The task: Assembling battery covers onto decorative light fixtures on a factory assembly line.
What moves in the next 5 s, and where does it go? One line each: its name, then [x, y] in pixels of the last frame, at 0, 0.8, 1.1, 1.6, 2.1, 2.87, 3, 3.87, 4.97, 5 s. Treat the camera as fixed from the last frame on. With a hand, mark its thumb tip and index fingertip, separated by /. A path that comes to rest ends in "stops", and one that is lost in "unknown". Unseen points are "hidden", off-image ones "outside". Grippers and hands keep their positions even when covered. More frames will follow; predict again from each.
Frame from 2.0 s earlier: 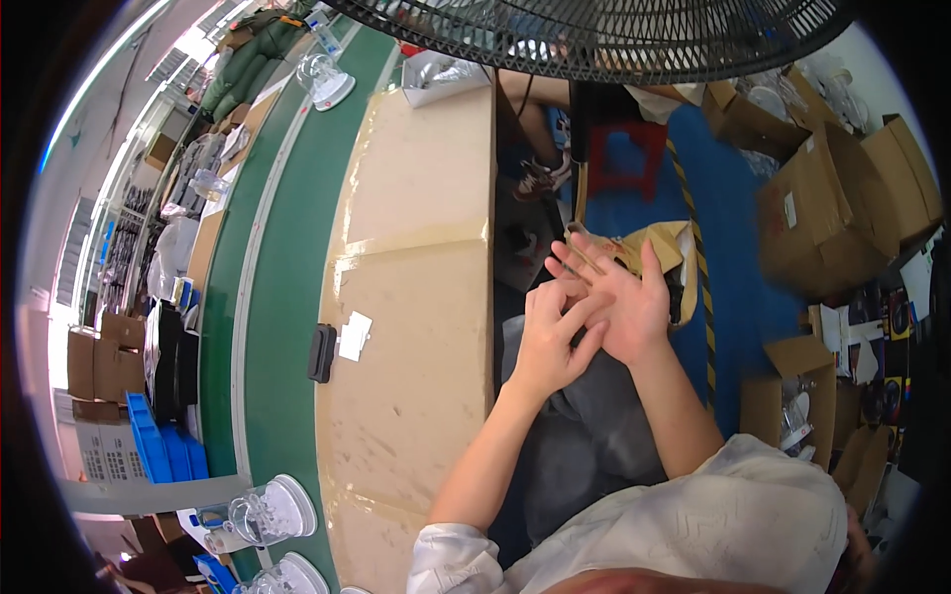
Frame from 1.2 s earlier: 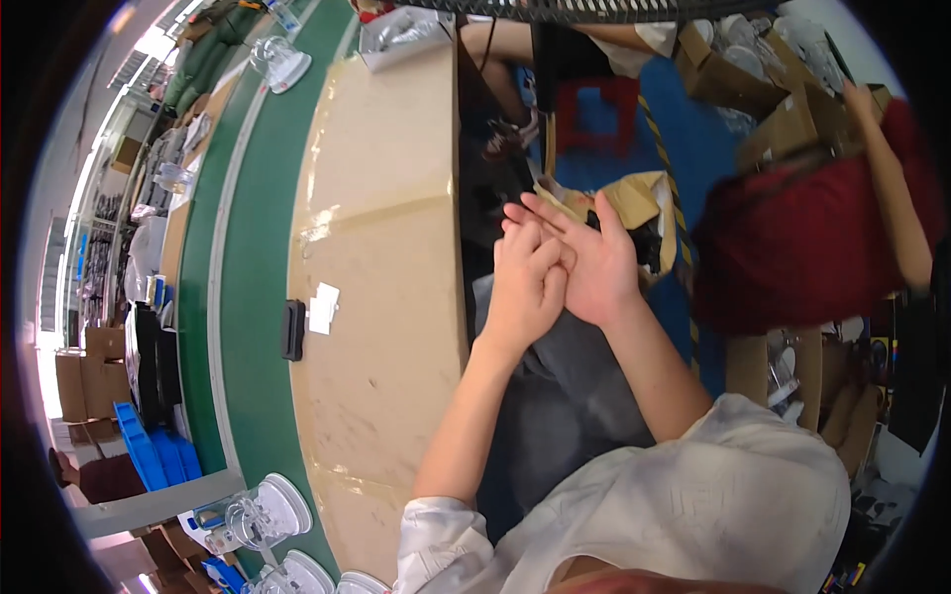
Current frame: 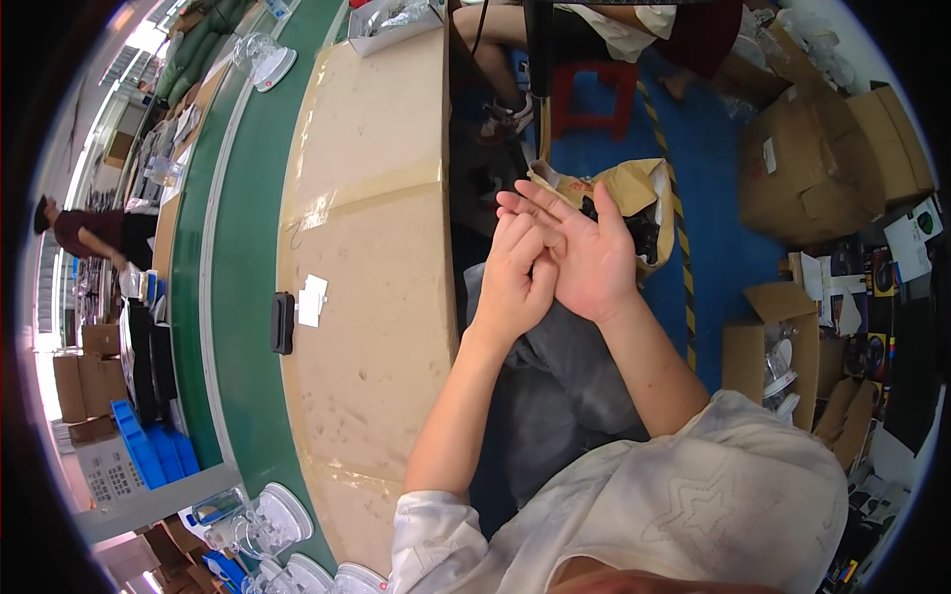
left hand: [539, 255]/[554, 252] [540, 256]/[556, 251] [542, 261]/[567, 247] [580, 256]/[572, 247] [572, 246]/[567, 248] [576, 262]/[577, 245] [577, 262]/[579, 242] [574, 249]/[570, 241] [570, 251]/[562, 246] [570, 252]/[562, 246]
right hand: [606, 179]/[521, 184] [627, 180]/[535, 171] [626, 178]/[538, 169] [616, 185]/[551, 174] [607, 187]/[551, 177] [621, 183]/[565, 170] [628, 184]/[568, 168] [617, 205]/[547, 170] [602, 203]/[536, 175] [602, 202]/[537, 175]

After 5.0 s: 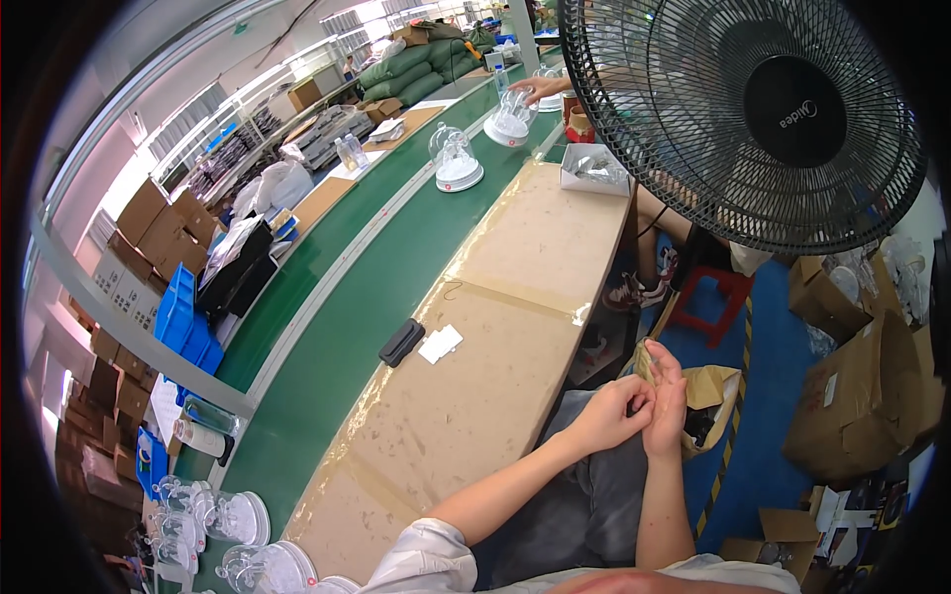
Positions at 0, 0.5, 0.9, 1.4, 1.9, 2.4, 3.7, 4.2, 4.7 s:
left hand: [650, 408]/[646, 403] [649, 409]/[644, 405] [649, 408]/[644, 403] [648, 407]/[644, 402] [645, 413]/[644, 407] [657, 417]/[666, 395] [649, 407]/[646, 399] [648, 406]/[644, 401] [647, 413]/[649, 411]
right hand: [689, 378]/[654, 345] [689, 375]/[656, 345] [684, 377]/[654, 346] [679, 379]/[652, 347] [687, 367]/[661, 345] [701, 367]/[673, 346] [663, 373]/[644, 350] [656, 376]/[637, 351] [667, 366]/[643, 355]

